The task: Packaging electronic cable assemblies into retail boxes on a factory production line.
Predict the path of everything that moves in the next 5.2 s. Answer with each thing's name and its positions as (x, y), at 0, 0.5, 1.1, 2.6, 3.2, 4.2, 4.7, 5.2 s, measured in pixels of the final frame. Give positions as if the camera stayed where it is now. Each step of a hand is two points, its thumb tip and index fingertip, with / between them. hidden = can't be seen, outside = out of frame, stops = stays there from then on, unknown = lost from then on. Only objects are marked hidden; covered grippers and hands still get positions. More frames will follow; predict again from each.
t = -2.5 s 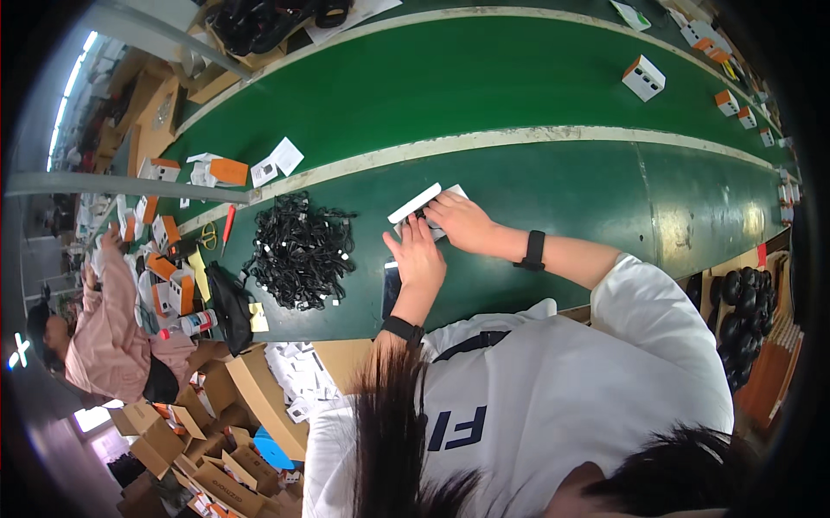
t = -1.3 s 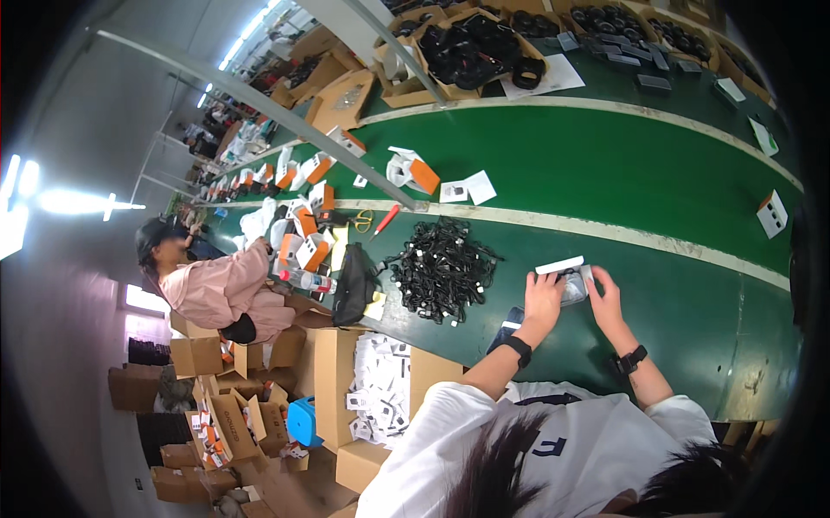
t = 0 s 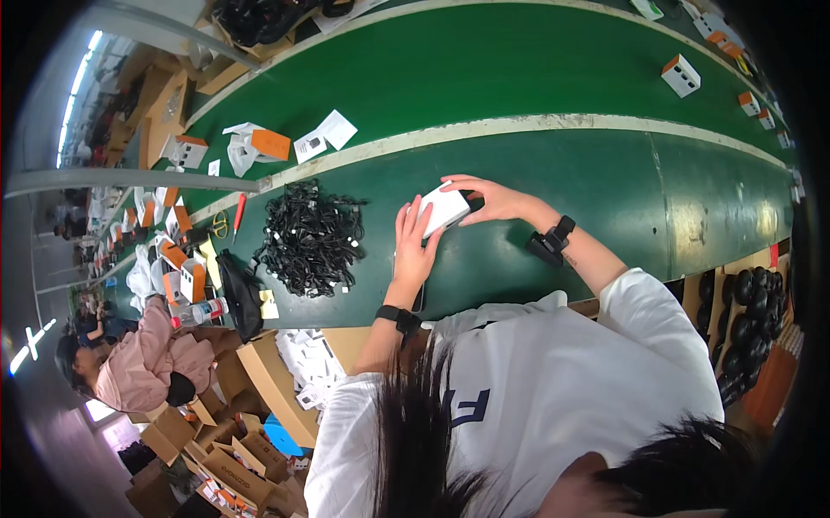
white and orange retail box: (447, 207) (422, 202) (535, 53) (604, 66) (629, 77) (598, 25) stops
unfolded white instruction leaflet: (326, 136) (326, 136) (341, 134) (387, 108) (319, 235) hidden hidden hidden
coiled black cable: hidden hidden hidden hidden (277, 109) (277, 109) (269, 99) (327, 67)
left hand: (440, 232)/(431, 206) (452, 241)/(449, 217) (346, 148)/(317, 152) (398, 113)/(356, 115) (324, 251)/(322, 238) (300, 123)/(283, 120) (287, 115)/(287, 123) (343, 143)/(329, 126)
right hand: (465, 220)/(445, 197) (468, 231)/(452, 200) (552, 72)/(563, 47) (614, 83)/(633, 68) (644, 93)/(666, 89) (470, 232)/(462, 215) (408, 203)/(400, 193) (353, 93)/(353, 95)

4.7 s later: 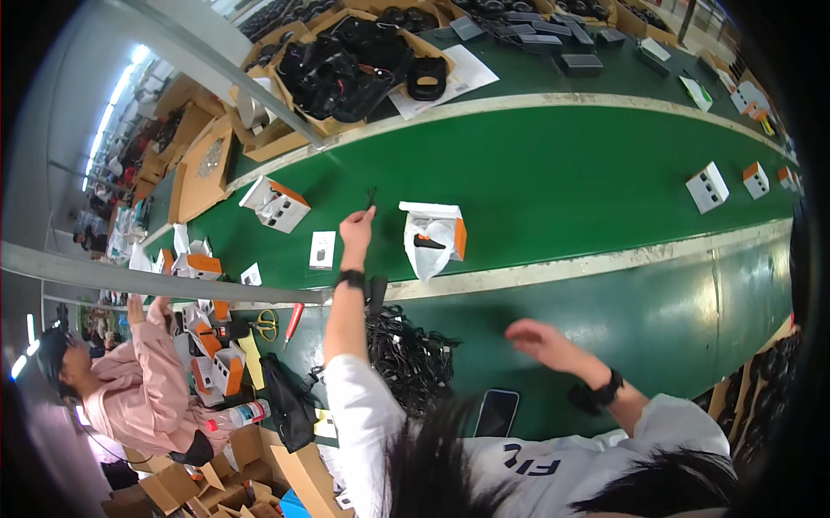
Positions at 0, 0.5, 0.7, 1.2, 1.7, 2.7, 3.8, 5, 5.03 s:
white and orange retail box: (434, 236) (434, 236) (470, 228) (492, 210) (504, 207) (525, 203) (557, 196) (586, 201) (587, 202)
coiled black cable: (371, 198) (517, 222) (480, 218) (504, 200) (520, 192) (521, 192) (568, 186) hidden hidden
left hand: (371, 208)/(369, 216) (455, 271)/(440, 248) (458, 269)/(436, 240) (472, 217)/(468, 208) (476, 214)/(483, 209) (506, 218)/(511, 197) (531, 215)/(528, 207) (554, 222)/(560, 205) (554, 223)/(560, 206)
right hand: (517, 346)/(509, 334) (483, 220)/(478, 220) (470, 224)/(466, 212) (492, 216)/(492, 207) (499, 206)/(503, 204) (524, 219)/(517, 207) (542, 219)/(544, 201) (578, 229)/(576, 208) (579, 229)/(577, 209)

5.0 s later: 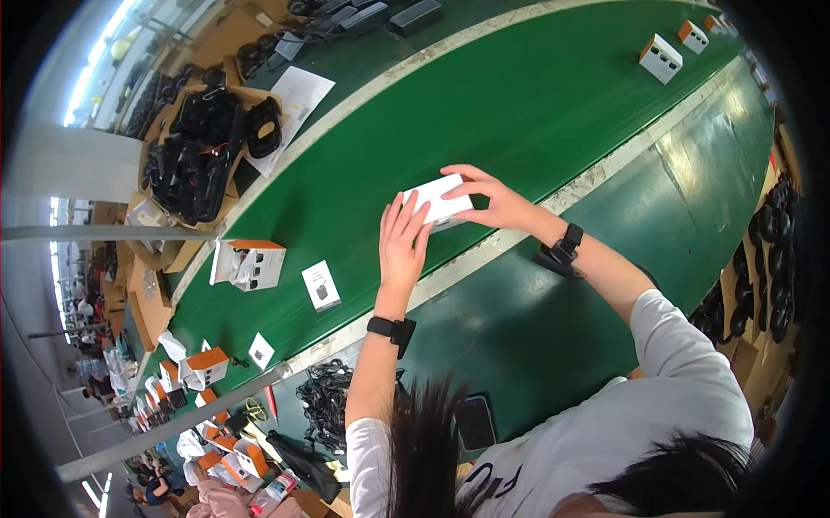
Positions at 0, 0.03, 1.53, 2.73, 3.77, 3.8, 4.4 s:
white and orange retail box: (437, 202) (439, 201) (520, 89) (531, 78) stops
white and orange retail box: (249, 264) (249, 264) (249, 264) (249, 264) (249, 264) (249, 264) (342, 179)
white instruction booklet: (320, 286) (320, 286) (266, 337) hidden hidden hidden hidden
coiled black cable: (240, 363) (240, 363) (240, 363) (240, 363) (273, 325) (278, 317) (306, 188)
left hand: (430, 225)/(426, 204) (431, 225)/(428, 204) (281, 329)/(264, 348) (300, 389)/(304, 392) (287, 319)/(278, 318) (288, 310)/(277, 309) (319, 202)/(303, 192)
right hand: (461, 219)/(446, 198) (462, 219)/(447, 199) (567, 92)/(553, 70) (549, 191)/(529, 176) (362, 288)/(351, 274) (353, 289)/(343, 274) (335, 181)/(332, 174)

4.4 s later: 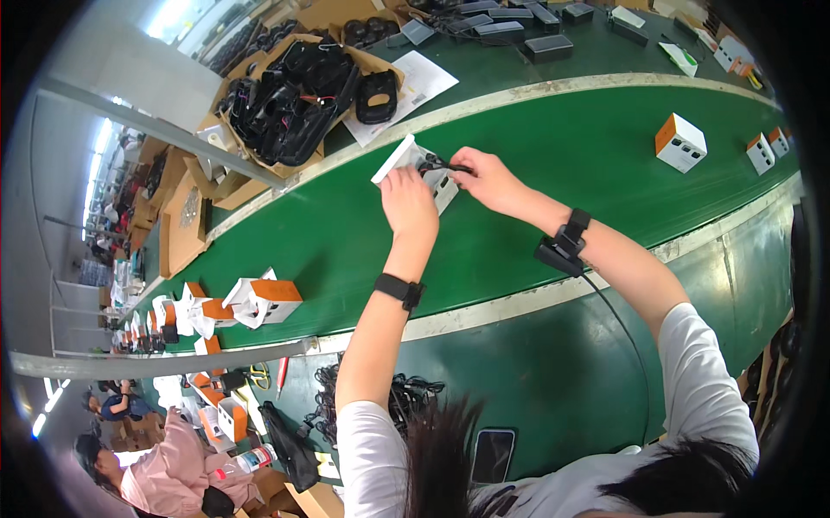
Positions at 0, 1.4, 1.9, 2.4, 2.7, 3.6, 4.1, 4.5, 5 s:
white and orange retail box: (421, 177) (459, 162) (471, 157) (485, 154) (496, 153) (522, 143) (545, 136) (556, 138) (567, 140)
coiled black cable: (441, 164) (448, 132) (459, 151) (473, 156) (495, 147) (532, 147) (550, 142) (559, 137) hidden
left hand: (425, 186)/(413, 170) (445, 170)/(447, 158) (457, 166)/(456, 166) (469, 168)/(467, 166) (475, 165)/(474, 154) (500, 165)/(505, 148) (517, 159)/(521, 140) (527, 160)/(532, 139) (538, 176)/(528, 149)
right hand: (453, 171)/(450, 164) (461, 150)/(458, 137) (476, 154)/(467, 152) (473, 152)/(469, 153) (498, 154)/(481, 149) (528, 174)/(520, 163) (546, 174)/(539, 158) (566, 141)/(569, 122) (558, 151)/(563, 120)

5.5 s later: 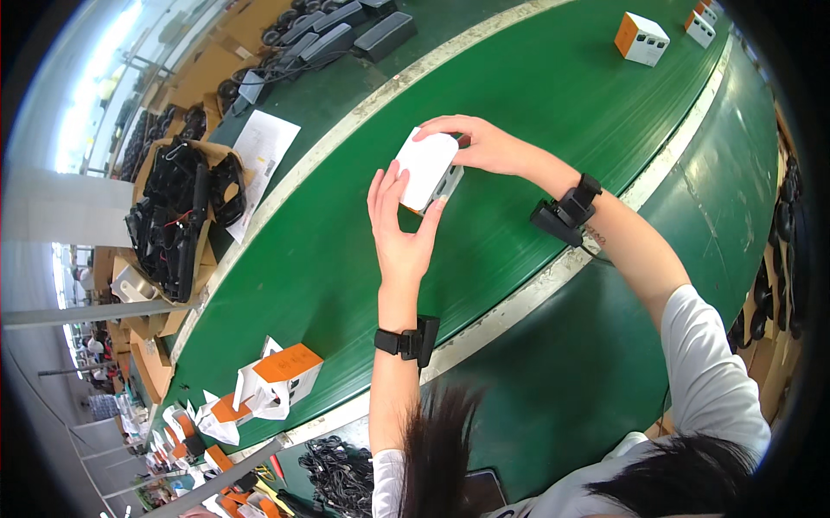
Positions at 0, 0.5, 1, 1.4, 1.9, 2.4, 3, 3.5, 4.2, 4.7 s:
white and orange retail box: (428, 168) (439, 157) (446, 147) (462, 144) (496, 136) (548, 137) stops
white and orange retail box: (283, 378) (283, 378) (283, 378) (283, 378) (283, 378) (283, 378) (283, 378) (334, 321) (348, 308) (355, 298)
coiled black cable: hidden hidden hidden hidden (301, 396) (320, 383) (327, 372) (368, 320) (331, 310) (344, 303)
left hand: (424, 199)/(407, 172) (445, 189)/(441, 166) (460, 183)/(455, 161) (475, 180)/(426, 148) (504, 180)/(447, 143) (318, 385)/(308, 381) (340, 381)/(324, 365) (348, 332)/(343, 330) (351, 322)/(334, 325) (351, 318)/(344, 322)
right hand: (444, 162)/(412, 132) (459, 143)/(439, 134) (467, 146)/(446, 128) (480, 127)/(459, 107) (540, 83)/(529, 58) (551, 207)/(533, 171) (343, 388)/(326, 363) (387, 329)/(378, 312) (366, 295)/(349, 290) (375, 288)/(363, 284)

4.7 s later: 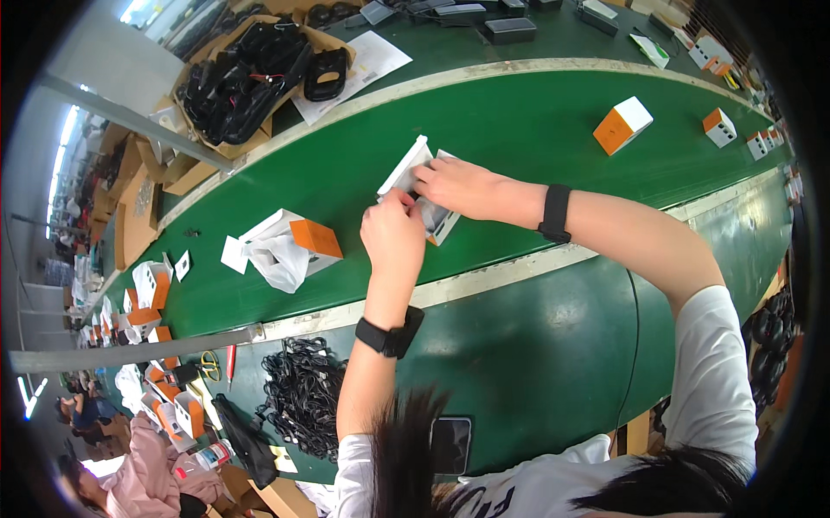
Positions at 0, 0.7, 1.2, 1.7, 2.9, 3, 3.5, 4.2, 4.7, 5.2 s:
white and orange retail box: (425, 194) (446, 187) (461, 180) (479, 170) (523, 176) (524, 176) (535, 173) (552, 172) (565, 170) (608, 147)
white instruction booklet: hidden hidden hidden hidden (508, 159) (508, 159) (508, 159) (508, 159) (508, 159) (542, 165)
coiled black cable: (414, 194) (446, 187) (462, 176) hidden hidden hidden hidden hidden hidden hidden
left hand: (416, 208)/(408, 209) (430, 204)/(429, 204) (454, 202)/(446, 201) (490, 196)/(483, 180) (523, 218)/(516, 190) (523, 217)/(516, 191) (525, 200)/(530, 183) (553, 214)/(557, 199) (512, 181)/(494, 153) (531, 188)/(509, 167)
right hand: (445, 194)/(435, 188) (473, 195)/(451, 187) (504, 159)/(496, 135) (501, 184)/(496, 168) (543, 186)/(530, 166) (540, 183)/(531, 165) (547, 177)/(538, 156) (569, 185)/(559, 164) (558, 213)/(575, 161) (614, 163)/(624, 131)

